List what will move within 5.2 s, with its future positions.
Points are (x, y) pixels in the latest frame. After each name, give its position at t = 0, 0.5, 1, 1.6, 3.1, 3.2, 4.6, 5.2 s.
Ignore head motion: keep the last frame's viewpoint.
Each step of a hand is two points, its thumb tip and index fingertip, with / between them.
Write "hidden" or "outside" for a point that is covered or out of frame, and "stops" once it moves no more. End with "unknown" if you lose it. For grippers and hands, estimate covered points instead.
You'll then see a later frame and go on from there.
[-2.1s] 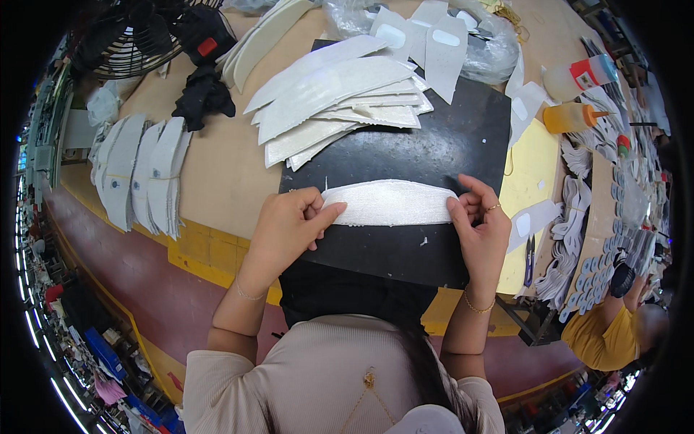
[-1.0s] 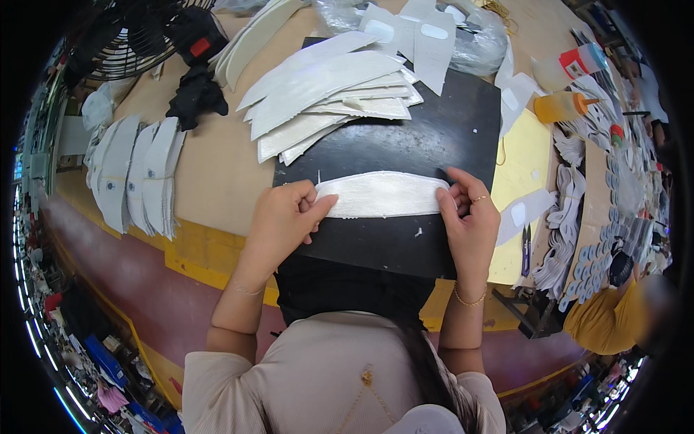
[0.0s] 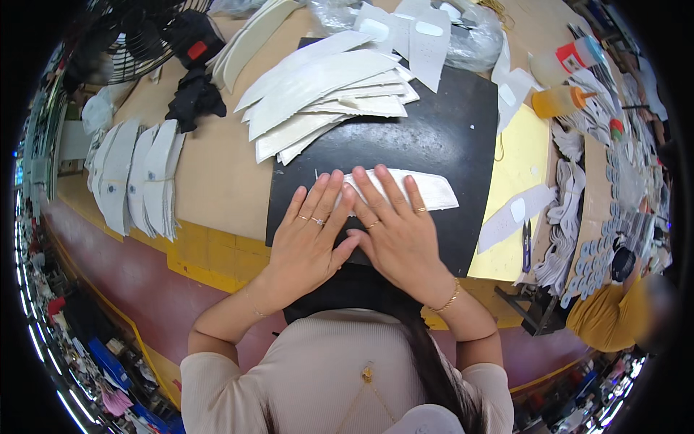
glossy white curved fabric piece: (393, 190) (323, 100) stops
stack of cream curved fabric pieces: (245, 41) (245, 41) (245, 41) (245, 41) (245, 41) (245, 41) (245, 40) (605, 274)
left hand: (354, 237)/(350, 188) (291, 223)/(274, 192) (374, 239)/(374, 186) (343, 154)/(331, 132) (238, 70)/(227, 52) (236, 68)/(226, 44) (228, 34)/(234, 33) (439, 186)/(445, 161)
right hand: (359, 230)/(353, 184) (407, 237)/(421, 185) (447, 246)/(474, 205) (440, 235)/(457, 203) (403, 239)/(404, 230) (403, 239)/(403, 230) (252, 14)/(260, 13) (631, 294)/(621, 277)

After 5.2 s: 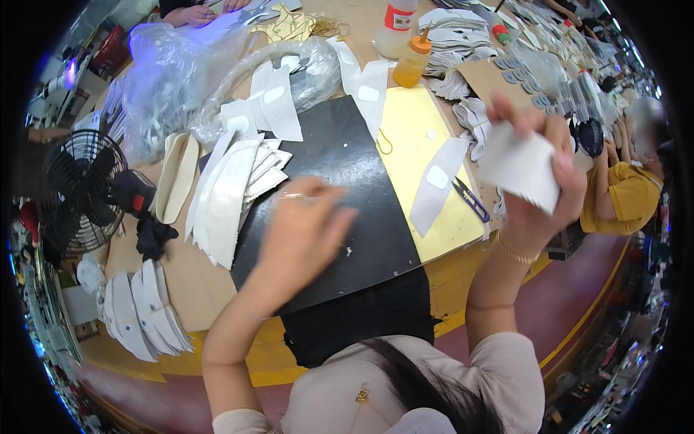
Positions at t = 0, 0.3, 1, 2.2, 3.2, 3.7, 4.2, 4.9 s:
stack of cream curved fabric pieces: (520, 165) (519, 202) (445, 219) (340, 258) (338, 256) (332, 257) (337, 255) (331, 254)
pale grey fabric panel with white patch: (436, 182) (437, 176) (326, 256) hidden hidden hidden hidden hidden
left hand: (335, 210)/(327, 189) (426, 194)/(412, 176) (298, 270)/(284, 240) (294, 274)/(288, 289) (294, 271)/(284, 285) (292, 277)/(272, 267) (321, 301)/(282, 263) (313, 290)/(288, 265)
right hand: (563, 156)/(540, 151) (577, 208)/(545, 175) (442, 236)/(440, 176) (382, 242)/(405, 249) (378, 239)/(398, 243) (376, 245)/(382, 214) (377, 276)/(370, 223) (326, 275)/(301, 251)

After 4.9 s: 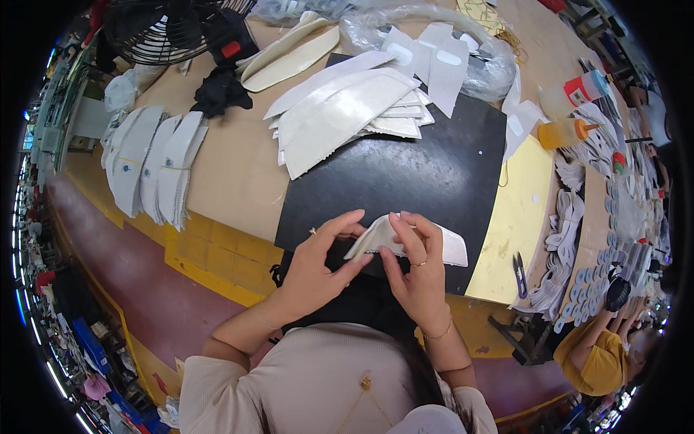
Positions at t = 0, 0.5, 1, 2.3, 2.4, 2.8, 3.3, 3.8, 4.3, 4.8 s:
stack of cream curved fabric pieces: (403, 235) (409, 233) (416, 247) (430, 269) (430, 271) (431, 271) (432, 270) (490, 285) (452, 278) (400, 256)
pale grey fabric panel with white patch: hidden (420, 244) (382, 229) (337, 138) stops
pale grey fabric panel with white patch: (513, 92) (513, 92) (513, 92) (513, 92) (522, 85) (532, 87) (536, 82) (396, 226) (384, 229) (384, 229)
pale grey fabric panel with white patch: (518, 125) (518, 125) (518, 125) (518, 125) (524, 127) (536, 123) (539, 135) (465, 198) stops
left hand: (368, 258)/(364, 219) (366, 250)/(372, 253) (345, 224)/(349, 225) (506, 112)/(509, 95) (509, 113)/(516, 97) (517, 124)/(528, 110) (554, 108)/(561, 80) (387, 207)/(406, 160) (422, 252)/(442, 216) (356, 229)/(348, 230)
right hand: (386, 250)/(390, 217) (388, 258)/(377, 240) (403, 268)/(412, 265) (437, 256)/(444, 244) (438, 257)/(444, 245) (437, 256)/(444, 245) (447, 257)/(451, 247) (505, 277)/(508, 263) (457, 262)/(466, 236) (438, 280)/(436, 289)

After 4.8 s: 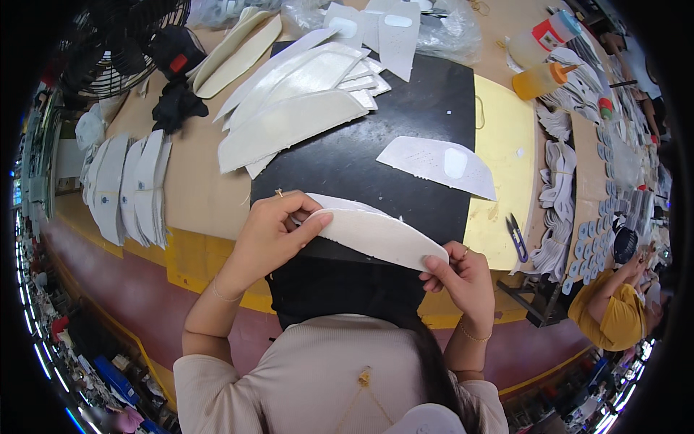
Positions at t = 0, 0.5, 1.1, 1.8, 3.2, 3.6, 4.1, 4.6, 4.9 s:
stack of cream curved fabric pieces: (380, 237) (366, 243) (359, 233) (361, 232) (347, 227) (384, 273) (505, 277) stops
pale grey fabric panel with white patch: (356, 208) (356, 208) (356, 208) hidden hidden (341, 221) (358, 221) (303, 87) (303, 87)
pale grey fabric panel with white patch: (440, 164) (440, 164) (440, 164) (440, 164) (440, 164) (440, 164) (440, 164) (455, 165) (405, 180)
left hand: (326, 216)/(319, 218) (312, 228)/(301, 233) (310, 215)/(296, 220) (309, 214)/(295, 217) (312, 241)/(305, 217) (318, 247)/(301, 207) (311, 222)/(292, 206) (422, 222)/(435, 165) (389, 258)/(396, 201)
right hand: (426, 256)/(426, 265) (416, 254)/(421, 266) (409, 250)/(426, 268) (409, 250)/(423, 263) (377, 262)/(385, 221) (375, 267)/(379, 256) (542, 290)/(534, 273) (532, 280)/(518, 265) (512, 272)/(507, 253)

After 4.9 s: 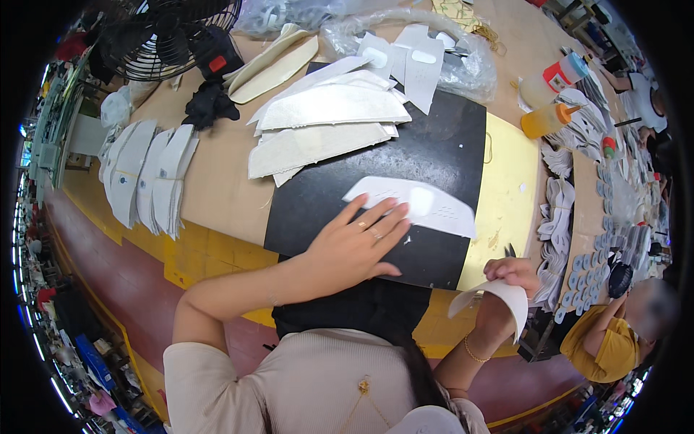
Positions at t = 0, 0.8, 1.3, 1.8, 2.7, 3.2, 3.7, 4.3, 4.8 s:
stack of cream curved fabric pieces: (499, 297) (383, 245) (379, 239) (380, 238) (375, 236) (372, 235) (441, 273) (484, 264) (424, 251)
pale grey fabric panel with white patch: (414, 204) (379, 221) hidden hidden hidden hidden (377, 234) (338, 128) (327, 122)
left hand: (392, 276)/(405, 223) (326, 239)/(319, 243) (331, 233)/(317, 241) (332, 232)/(316, 241) (354, 272)/(357, 223) (328, 258)/(319, 224) (344, 248)/(330, 203) (295, 150)/(275, 135) (377, 38)/(363, 41)
right hand: (507, 292)/(503, 276) (432, 253)/(438, 266) (432, 245)/(440, 262) (431, 245)/(442, 261) (376, 272)/(388, 220) (412, 265)/(435, 220) (435, 266)/(442, 258) (476, 249)/(485, 241) (443, 244)/(437, 231)

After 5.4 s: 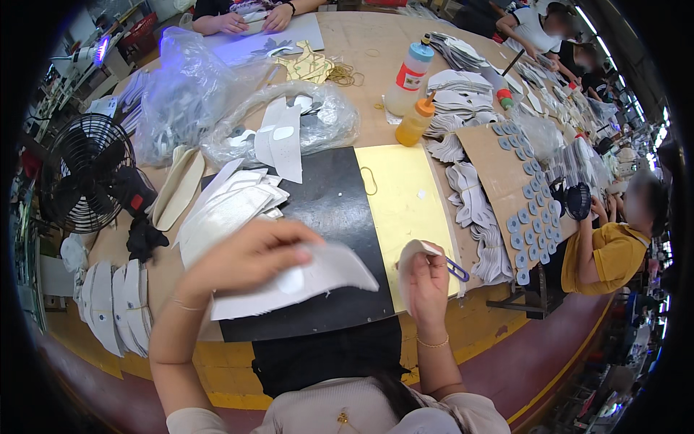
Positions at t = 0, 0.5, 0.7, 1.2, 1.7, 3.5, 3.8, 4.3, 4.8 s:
stack of cream curved fabric pieces: (412, 260) (343, 294) (316, 313) (315, 304) (314, 296) (316, 300) (302, 295) (373, 301) (398, 302)
pale grey fabric panel with white patch: (295, 280) (315, 286) (315, 286) (315, 286) hidden hidden hidden (326, 293) (246, 227)
left hand: (301, 254)/(309, 239) (313, 294)/(314, 279) (307, 306)/(308, 297) (270, 306)/(269, 313) (274, 297)/(267, 309) (295, 330)/(266, 286) (282, 311)/(267, 288) (305, 318)/(287, 287) (220, 245)/(208, 233)
right hand: (416, 255)/(410, 245) (360, 289)/(354, 275) (335, 312)/(326, 298) (363, 297)/(371, 305) (360, 290)/(373, 302) (360, 333)/(364, 281) (333, 303)/(323, 271) (368, 300)/(372, 290) (400, 286)/(394, 283)

